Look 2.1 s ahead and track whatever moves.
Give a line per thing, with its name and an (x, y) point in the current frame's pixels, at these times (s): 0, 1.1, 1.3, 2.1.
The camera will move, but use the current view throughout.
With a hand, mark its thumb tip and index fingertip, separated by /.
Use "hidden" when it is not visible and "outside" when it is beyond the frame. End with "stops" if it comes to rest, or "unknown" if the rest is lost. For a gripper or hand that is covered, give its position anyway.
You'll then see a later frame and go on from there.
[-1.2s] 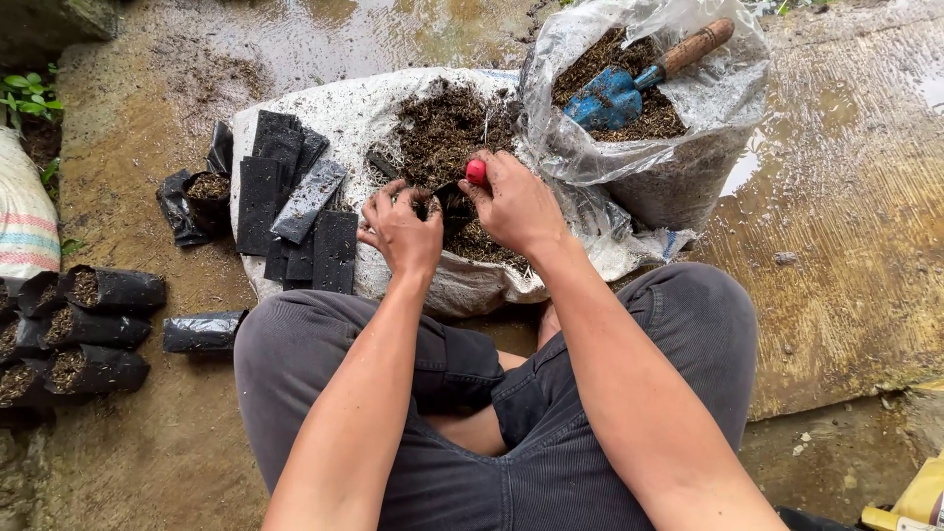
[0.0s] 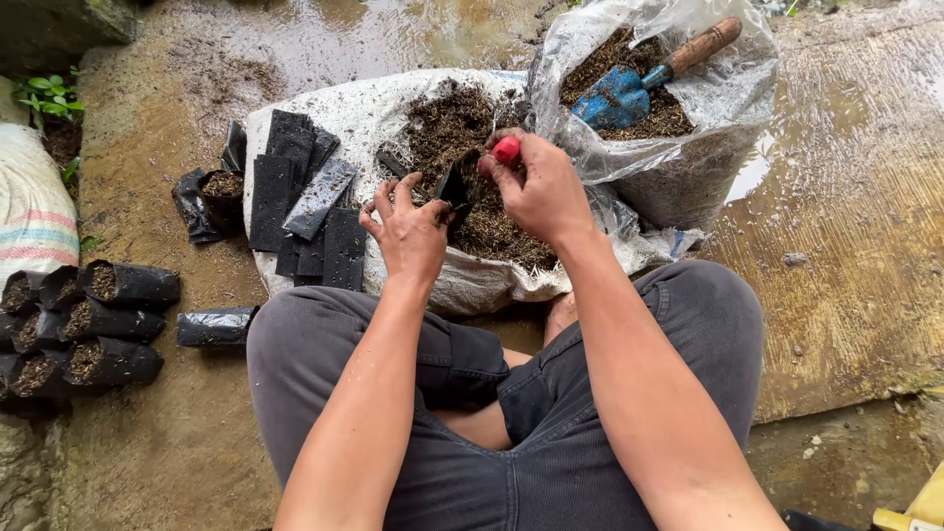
red-handled trowel: (487, 162) (531, 186) (527, 198) (505, 219)
right hand: (487, 159)/(491, 151) (547, 202)/(569, 186) (533, 230)/(555, 213) (518, 233)/(514, 237)

